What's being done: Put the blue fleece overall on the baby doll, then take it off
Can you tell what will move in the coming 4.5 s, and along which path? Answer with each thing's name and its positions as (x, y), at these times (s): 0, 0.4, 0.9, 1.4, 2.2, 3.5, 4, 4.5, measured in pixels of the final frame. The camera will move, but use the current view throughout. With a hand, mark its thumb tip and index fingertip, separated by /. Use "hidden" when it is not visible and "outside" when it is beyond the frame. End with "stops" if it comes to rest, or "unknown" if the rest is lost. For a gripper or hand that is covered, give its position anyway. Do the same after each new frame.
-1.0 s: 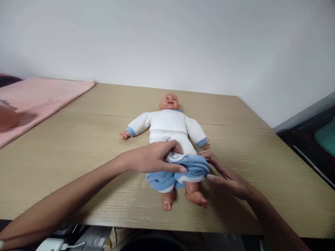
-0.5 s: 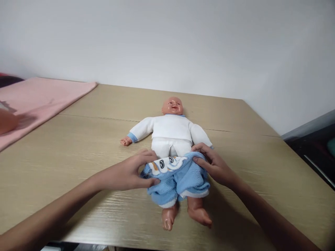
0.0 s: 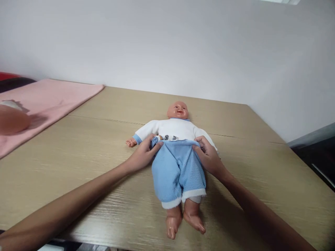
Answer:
left hand: (163, 142)/(160, 145) (165, 138)/(162, 140) (164, 146)/(165, 140) (165, 137)/(163, 140) (161, 142)/(161, 143) (160, 148)/(164, 143) unknown
right hand: (193, 145)/(194, 146) (189, 140)/(189, 142) (196, 144)/(193, 147) (196, 145)/(194, 147) (198, 146)/(195, 150) (200, 150)/(191, 148) (201, 145)/(196, 150) (207, 142)/(203, 148)

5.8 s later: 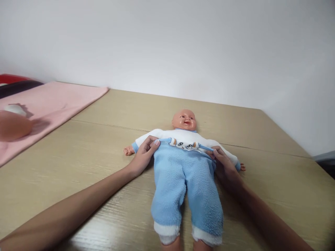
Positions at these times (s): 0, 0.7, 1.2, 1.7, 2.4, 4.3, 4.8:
left hand: (161, 141)/(159, 146) (161, 142)/(159, 145) (156, 144)/(154, 144) (154, 146)/(154, 145) (148, 140)/(148, 140) unknown
right hand: (213, 149)/(213, 155) (208, 152)/(210, 144) (152, 139)/(144, 133) (152, 135)/(145, 130) (161, 135)/(156, 131) (183, 135)/(190, 132) (184, 135)/(191, 133)

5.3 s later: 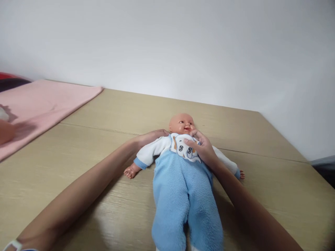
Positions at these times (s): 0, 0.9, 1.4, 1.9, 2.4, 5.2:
blue fleece overall: (186, 188) (185, 189) (185, 189) (179, 190) (182, 193) (179, 190)
left hand: (172, 141)/(170, 142) (163, 147)/(165, 144) (171, 143)/(169, 134) (210, 154)/(206, 149) (220, 170)/(211, 163) (198, 139)/(199, 135)
right hand: (184, 140)/(191, 139) (205, 149)/(204, 151) (226, 174)/(227, 162) (231, 170)/(236, 160) (204, 156)/(217, 152) (203, 141)/(195, 139)

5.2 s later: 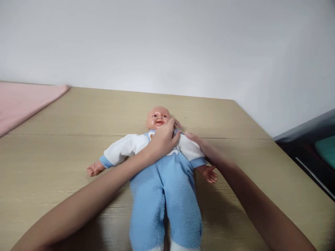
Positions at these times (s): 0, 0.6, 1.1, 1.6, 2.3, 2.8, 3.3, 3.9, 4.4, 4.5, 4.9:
baby doll in white top: (161, 164) (162, 164) (162, 167) (162, 168) (162, 168) (161, 165) (162, 169) (163, 175) (150, 169) (148, 168) (135, 167)
blue fleece overall: (163, 185) (163, 185) (163, 187) (163, 186) (164, 186) (163, 189) (163, 189) (163, 189) (147, 195) (145, 195) (135, 195)
left hand: (178, 131)/(179, 127) (174, 134)/(178, 131) (171, 138)/(173, 133) (165, 150)/(168, 143) (164, 152)/(167, 145) (156, 143)/(163, 141) (177, 149)/(180, 143) (186, 139)/(177, 141) (152, 123)/(146, 120) (149, 123)/(143, 120) unknown
right hand: (182, 132)/(176, 132) (199, 152)/(198, 148) (192, 147)/(184, 133) (180, 156)/(184, 160) (183, 156)/(186, 152) (194, 156)/(197, 149) (209, 156)/(211, 145) (201, 157)/(200, 149) (173, 166)/(169, 157) (170, 167)/(167, 158) (154, 162)/(153, 158)

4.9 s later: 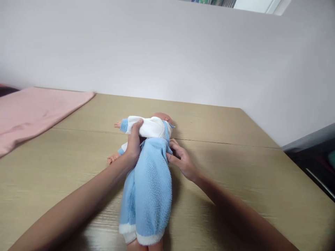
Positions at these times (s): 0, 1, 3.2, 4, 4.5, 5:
baby doll in white top: (150, 155) (140, 149) (136, 149) (143, 153) (158, 160) (167, 171)
blue fleece overall: (148, 178) (133, 173) (124, 175) (136, 176) (153, 184) (159, 188)
right hand: (164, 154)/(163, 152) (149, 152)/(151, 152) (148, 156)/(155, 154) (171, 160)/(171, 162) (192, 158)/(180, 159) (197, 146)/(183, 158)

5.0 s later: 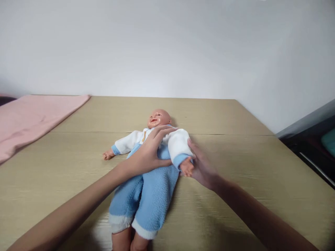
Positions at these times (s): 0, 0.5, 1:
blue fleece overall: (148, 178) (153, 173) (155, 172)
left hand: (176, 161)/(178, 130) (139, 149)/(136, 156) (141, 145)/(149, 148)
right hand: (186, 137)/(175, 150) (187, 144)/(189, 157) (189, 145)/(184, 154)

